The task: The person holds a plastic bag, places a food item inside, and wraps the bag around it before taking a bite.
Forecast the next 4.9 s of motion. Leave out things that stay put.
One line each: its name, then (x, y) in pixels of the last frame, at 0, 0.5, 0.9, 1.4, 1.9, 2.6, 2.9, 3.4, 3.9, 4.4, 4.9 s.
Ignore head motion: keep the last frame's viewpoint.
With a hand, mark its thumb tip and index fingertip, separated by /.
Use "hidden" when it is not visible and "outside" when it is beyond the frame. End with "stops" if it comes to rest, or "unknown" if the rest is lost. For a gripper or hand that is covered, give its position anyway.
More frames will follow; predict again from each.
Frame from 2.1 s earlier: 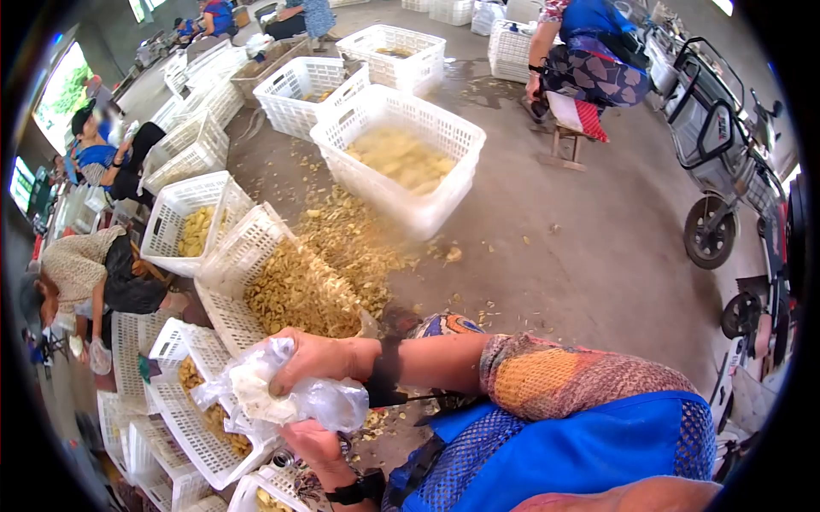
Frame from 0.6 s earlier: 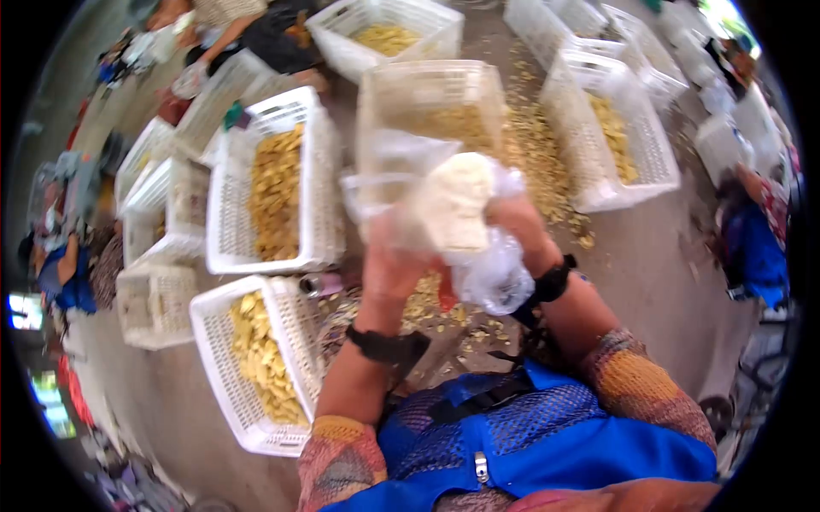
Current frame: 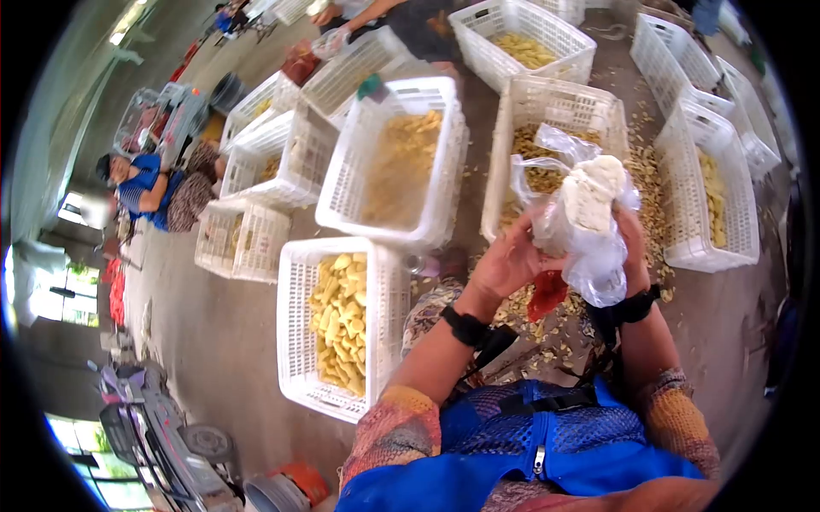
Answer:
white steamed bun in a thin plastic bag: (593, 211) (579, 227) (601, 224) (594, 251) (592, 243) (574, 257) (556, 276) (595, 218) (615, 254) (566, 261) (542, 279)
clear plastic bag with dark food filling: (543, 186) (526, 188) (548, 186) (530, 164) (522, 171) (559, 191) (557, 210) (556, 223) (559, 191) (537, 200) (524, 207)
left hand: (510, 225)/(552, 200) (550, 236)/(562, 212) (518, 219)/(535, 183) (510, 210)/(512, 178) (514, 216)/(514, 195) (496, 201)/(529, 188) (511, 200)/(528, 186) (542, 224)/(560, 212) (534, 207)/(550, 206) (501, 194)/(527, 185) (516, 217)/(528, 193)
right hand: (617, 205)/(586, 189) (593, 226)/(578, 188) (612, 222)/(601, 186) (617, 258)/(581, 203) (612, 252)/(585, 203) (582, 272)/(576, 235) (569, 293)/(560, 259) (609, 229)/(595, 206) (638, 269)/(614, 217) (570, 272)/(568, 243) (552, 290)/(544, 261)

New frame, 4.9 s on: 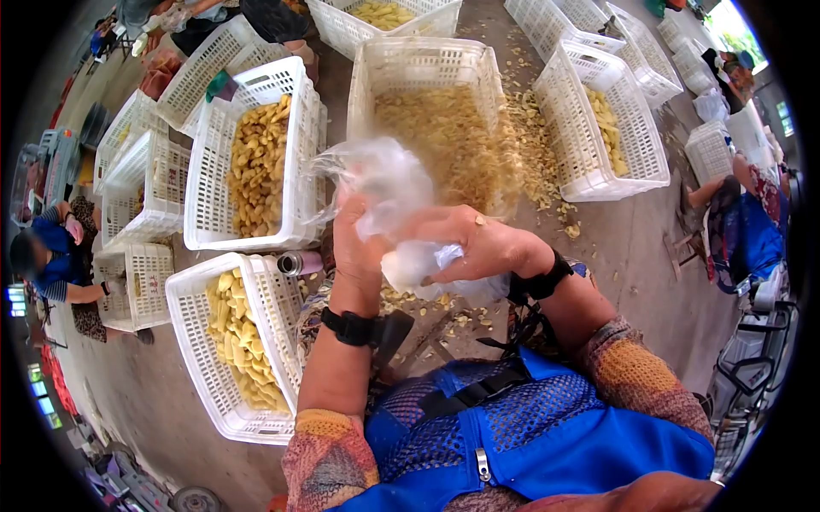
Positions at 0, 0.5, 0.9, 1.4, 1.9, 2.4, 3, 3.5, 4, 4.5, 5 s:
white steamed bun in a thin plastic bag: (416, 265) (438, 199) (502, 274) (621, 433) (657, 410) (517, 206) (398, 222) (410, 222) (530, 443) (413, 261) (421, 212)
clear plastic bag with dark food filling: (378, 183) (371, 170) (376, 166) (382, 166) (389, 165) (383, 164) (359, 158) (343, 162) (372, 170) (376, 176) (366, 167)
left hand: (370, 198)/(380, 166) (375, 196)/(373, 171) (367, 192)/(364, 199) (376, 199)/(363, 169) (373, 194)/(373, 186) (371, 196)/(369, 174) (347, 185)/(363, 182) (343, 182)/(363, 170) (356, 175)/(372, 151) (364, 173)/(382, 159) (366, 175)/(376, 164)
right hand: (432, 275)/(413, 244) (456, 203)/(442, 176) (543, 230)/(487, 215) (662, 345)/(605, 419) (692, 341)/(630, 420) (533, 211)/(498, 165) (402, 222)/(388, 192) (409, 244)/(389, 194) (563, 432)/(496, 422) (420, 283)/(390, 247) (422, 204)/(412, 182)

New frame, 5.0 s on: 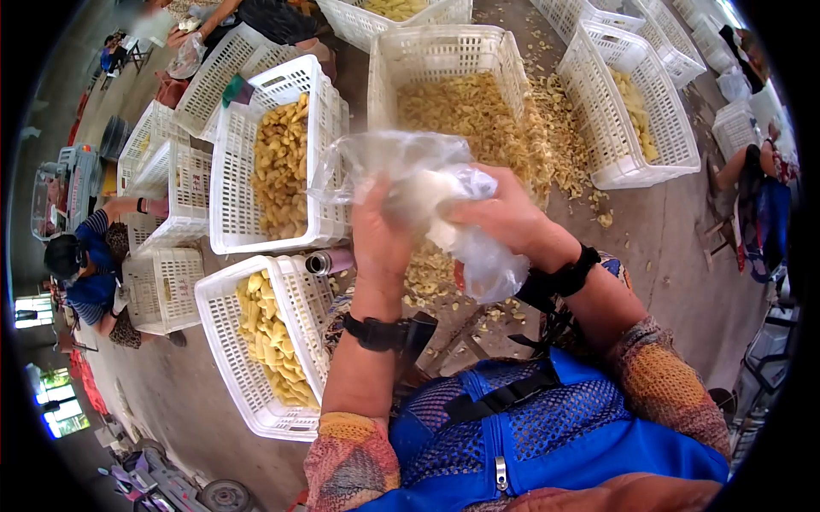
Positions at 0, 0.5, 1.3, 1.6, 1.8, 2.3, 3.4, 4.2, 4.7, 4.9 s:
white steamed bun in a thin plastic bag: (446, 215) (456, 217) (444, 238) (446, 233) (445, 234) (444, 240) (445, 248) (447, 289) (486, 436) (527, 451)
clear plastic bag with dark food filling: (384, 169) (395, 169) (403, 176) (407, 174) (407, 173) (406, 175) (399, 176) (397, 181) (397, 184) (403, 186)
left hand: (385, 178)/(395, 166) (400, 193)/(404, 168) (396, 187)/(402, 171) (390, 184)/(406, 170) (388, 183)/(403, 166) (389, 180)/(400, 164) (378, 170)/(398, 156) (358, 175)/(389, 162) (360, 173)/(386, 158) (368, 175)/(390, 160)
right hand: (445, 207)/(435, 182) (449, 208)/(439, 192) (438, 209)/(425, 202) (445, 200)/(425, 189) (445, 201)/(426, 190) (438, 222)/(433, 216) (442, 222)/(423, 203) (455, 283)/(409, 267) (532, 443)/(445, 427) (576, 460)/(500, 450)

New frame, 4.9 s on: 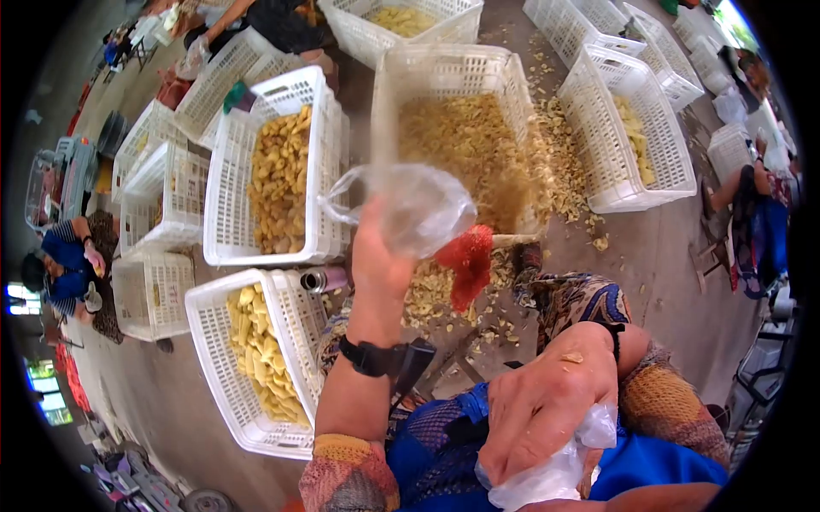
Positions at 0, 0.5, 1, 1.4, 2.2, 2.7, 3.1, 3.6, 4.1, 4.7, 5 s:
white steamed bun in a thin plastic bag: (545, 476) (687, 446) (733, 393) (579, 180) (475, 205) (485, 213) (546, 168) (463, 266) (466, 242) (506, 206) (513, 205)
clear plastic bag with dark food filling: (410, 209) (424, 212) (425, 211) (425, 216) (405, 216) (414, 226) (421, 211) (408, 187) (401, 187) (419, 190) (420, 196)
left hand: (375, 196)/(398, 182) (393, 201)/(410, 187) (400, 202)/(422, 189) (390, 198)/(411, 183) (409, 213)/(418, 187) (410, 217)/(423, 195) (426, 214)/(408, 182) (402, 205)/(411, 177) (393, 203)/(407, 173) (401, 194)/(432, 179) (435, 200)/(449, 186)
right hand: (591, 481)/(518, 476) (709, 450)/(662, 462) (745, 397)/(720, 394) (587, 183)/(573, 139) (490, 197)/(476, 166) (487, 206)/(475, 170) (551, 154)/(534, 133) (472, 282)/(451, 233) (469, 258)/(453, 204) (515, 198)/(485, 171) (528, 199)/(495, 172)

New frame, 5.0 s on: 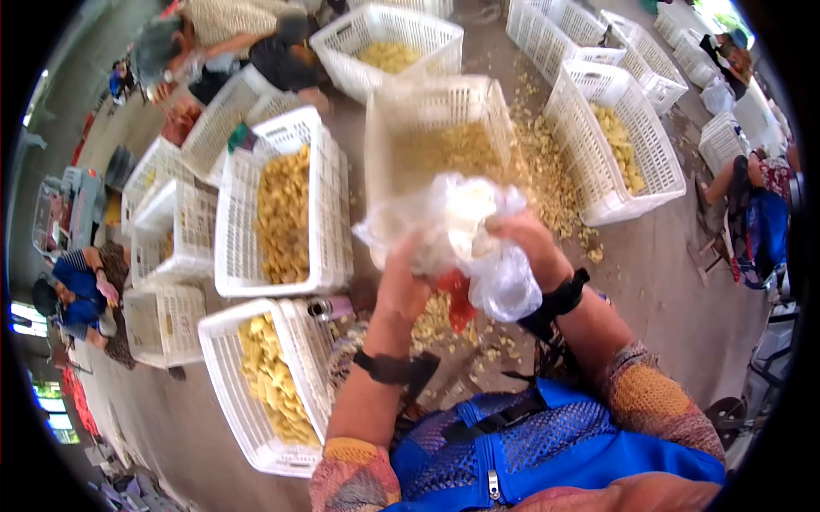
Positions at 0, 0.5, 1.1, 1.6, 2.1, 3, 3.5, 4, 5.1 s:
white steamed bun in a thin plastic bag: (480, 230) (478, 227) (505, 212) (452, 262) (476, 235) (476, 238) (485, 215) (464, 267) (451, 237)
clear plastic bag with dark food filling: (404, 228) (398, 226) (384, 210) (395, 230) (400, 225) (407, 221) (415, 233) (414, 205) (401, 220)
left hand: (416, 230)/(429, 217) (417, 242)/(415, 223) (358, 232)/(363, 213) (402, 236)/(416, 220) (402, 226)/(421, 215) (440, 245)/(435, 218) (430, 237)/(447, 225) (400, 233)/(406, 213) (399, 229)/(414, 210)
right hand: (491, 224)/(464, 202) (491, 218)/(466, 193) (506, 209)/(487, 180) (459, 265)/(439, 229) (479, 230)/(462, 204) (479, 228)/(463, 206) (495, 209)/(480, 186) (474, 282)/(453, 239) (452, 237)/(448, 210)

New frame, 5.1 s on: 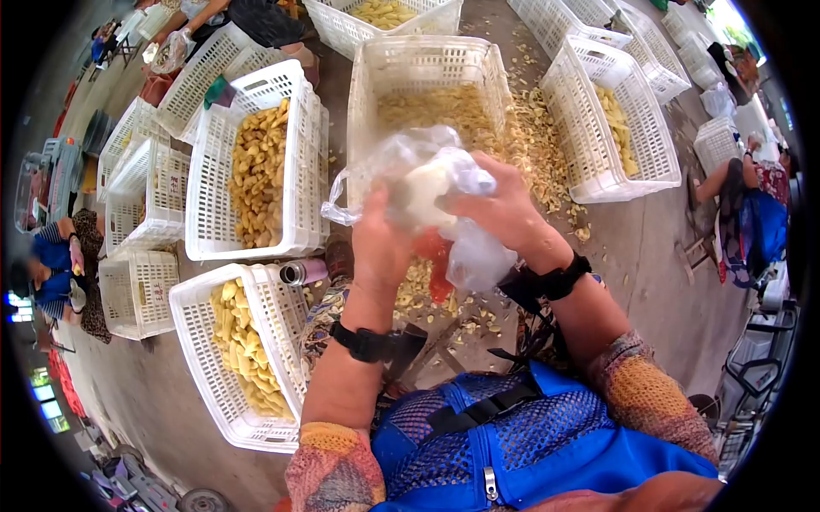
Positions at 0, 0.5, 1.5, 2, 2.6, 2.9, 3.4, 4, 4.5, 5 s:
white steamed bun in a thin plastic bag: (445, 198) (430, 205) (424, 218) (420, 221) (418, 223) (420, 224) (415, 221) (440, 238) (508, 427) (595, 443)
clear plastic bag with dark food filling: (387, 177) (379, 176) (379, 183) (373, 185) (369, 186) (371, 179) (374, 185) (378, 194) (389, 198) (400, 200)
left hand: (384, 186)/(402, 166) (376, 187)/(394, 169) (365, 184)/(387, 169) (347, 183)/(376, 174) (350, 182)/(380, 170) (365, 180)/(389, 172) (338, 180)/(385, 164) (336, 185)/(389, 177) (348, 181)/(384, 173) (364, 181)/(390, 177)
right hand: (447, 198)/(443, 168) (425, 203)/(417, 183) (424, 207)/(412, 186) (425, 214)/(409, 196) (424, 215)/(405, 191) (424, 214)/(407, 187) (425, 212)/(403, 188) (451, 231)/(419, 191) (552, 422)/(442, 396) (662, 422)/(569, 469)

